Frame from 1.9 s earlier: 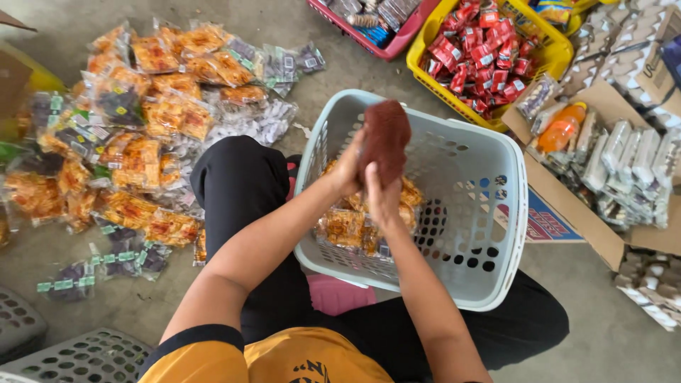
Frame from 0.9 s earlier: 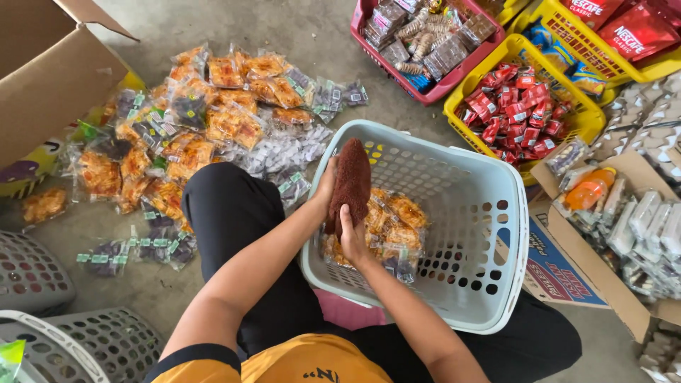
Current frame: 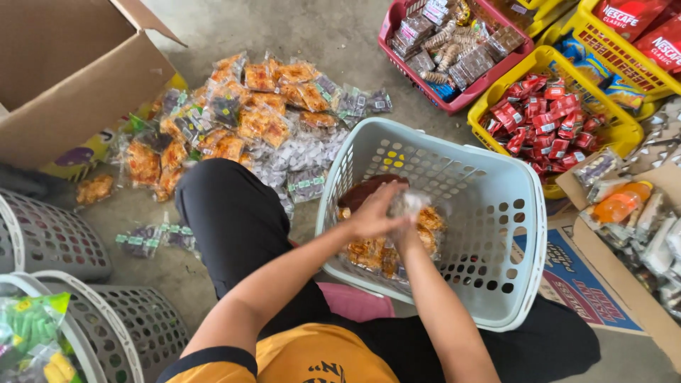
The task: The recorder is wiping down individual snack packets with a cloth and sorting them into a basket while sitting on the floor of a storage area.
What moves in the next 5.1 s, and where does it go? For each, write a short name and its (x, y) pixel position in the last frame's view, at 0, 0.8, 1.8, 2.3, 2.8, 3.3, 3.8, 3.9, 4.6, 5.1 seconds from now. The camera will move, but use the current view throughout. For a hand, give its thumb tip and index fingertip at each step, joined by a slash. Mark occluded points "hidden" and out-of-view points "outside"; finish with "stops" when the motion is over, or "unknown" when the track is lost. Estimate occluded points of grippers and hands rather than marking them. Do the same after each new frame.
brown cloth: (367, 193) (385, 176) (460, 197) (472, 214) (478, 224) (451, 232) (441, 244) (440, 236) (477, 205) (450, 198)
clear packet of grey-white snacks with pink label: (410, 204) (448, 219) (406, 179) (350, 252) (355, 261) stops
clear packet of orange snacks: (237, 243) (237, 243) (237, 243) (237, 243) (237, 243) (249, 259) (235, 215) (219, 174) (450, 193) (414, 214)
left hand: (413, 217)/(403, 185) (441, 246)/(455, 193) (393, 188)/(392, 175) (355, 235)/(365, 229) unknown
right hand: (412, 191)/(389, 185) (460, 234)/(462, 187) (436, 192)/(455, 188) (474, 205)/(508, 204) (483, 221)/(500, 215) (470, 240)/(478, 230) (510, 259)/(496, 229) (497, 251)/(480, 221) (471, 223)/(453, 204) (462, 194)/(455, 186)

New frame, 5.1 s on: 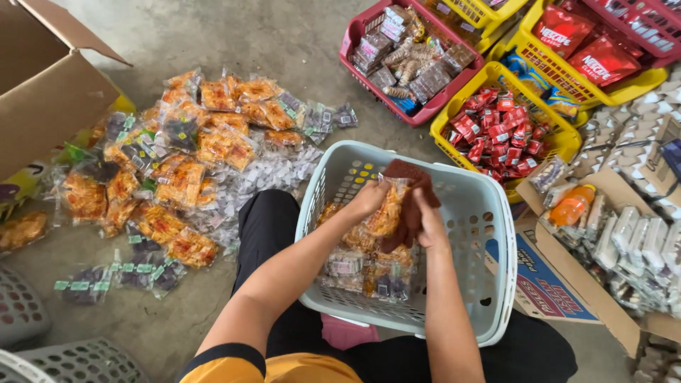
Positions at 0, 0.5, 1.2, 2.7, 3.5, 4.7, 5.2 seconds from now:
brown cloth: (413, 191) (443, 195) (398, 197) (412, 193) (399, 240) (425, 189) (434, 211)
clear packet of orange snacks: (387, 207) (390, 191) (365, 173) (385, 194) (398, 184) (348, 228) (348, 228)
left hand: (389, 178)/(389, 190) (388, 174)/(380, 192) (338, 151)/(357, 166) (391, 200)/(393, 190) (390, 176)/(401, 180) (336, 191)/(328, 174) (199, 226)/(180, 222)
right hand: (424, 186)/(416, 180) (463, 184)/(449, 177) (407, 184)/(390, 178) (429, 169)/(415, 171) (414, 178)/(395, 175) (460, 179)/(445, 165) (465, 197)/(449, 184)

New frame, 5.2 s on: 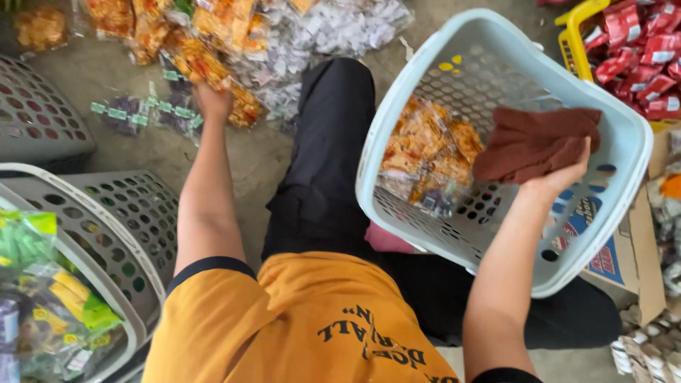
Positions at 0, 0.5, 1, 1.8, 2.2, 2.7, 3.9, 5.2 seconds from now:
brown cloth: (535, 144) (526, 158) (537, 138) (544, 164) (615, 122) (600, 123) (589, 128) (566, 127)
clear packet of orange snacks: (240, 105) (254, 117) outside outside outside (619, 134) (620, 81) (554, 82)
left hand: (228, 81)/(205, 71) (255, 107)/(247, 102) (470, 95)/(503, 60) (617, 193)/(652, 123) (617, 246)/(671, 187) (557, 118)/(552, 106) (543, 99)/(538, 42) (534, 65)/(547, 35)
right hand: (593, 138)/(578, 113) (585, 149)/(571, 125) (630, 138)/(598, 98) (628, 144)/(603, 105) (631, 164)/(610, 126) (613, 116)/(615, 102) (591, 104)/(579, 98) (605, 116)/(569, 108)

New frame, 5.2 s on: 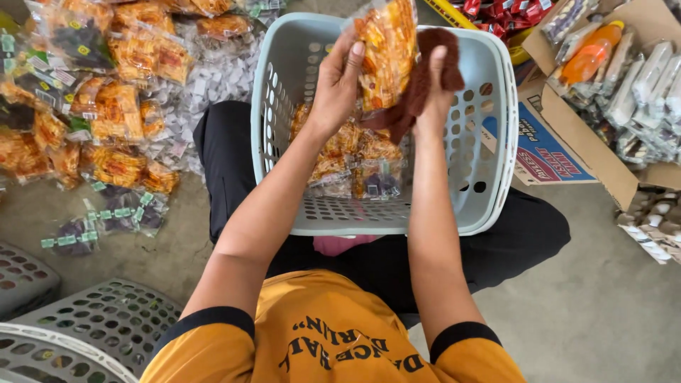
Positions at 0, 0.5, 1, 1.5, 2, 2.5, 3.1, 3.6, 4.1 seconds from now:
brown cloth: (428, 80) (444, 100) (432, 124) (432, 115) (409, 67) (414, 52) (475, 89) (505, 80) (419, 76)
clear packet of orange snacks: (385, 53) (328, 138) stops
clear packet of orange snacks: (117, 167) (117, 167) (113, 188) (137, 106) (442, 120) (444, 90) (463, 118) (450, 122) (427, 77)
left hand: (357, 48)/(358, 21) (342, 93)/(330, 63) (130, 165)/(141, 163) (131, 109)/(138, 112) (409, 139)/(403, 74) (457, 132)/(440, 69) (462, 126)/(456, 92) (410, 69)/(419, 71) (412, 70)/(399, 54)
right hand: (443, 59)/(427, 63) (494, 81)/(464, 64) (481, 101)/(443, 85) (482, 102)/(447, 79) (470, 97)/(447, 62) (444, 74)/(415, 55) (503, 63)/(477, 59) (534, 67)/(498, 45) (433, 70)/(404, 60)

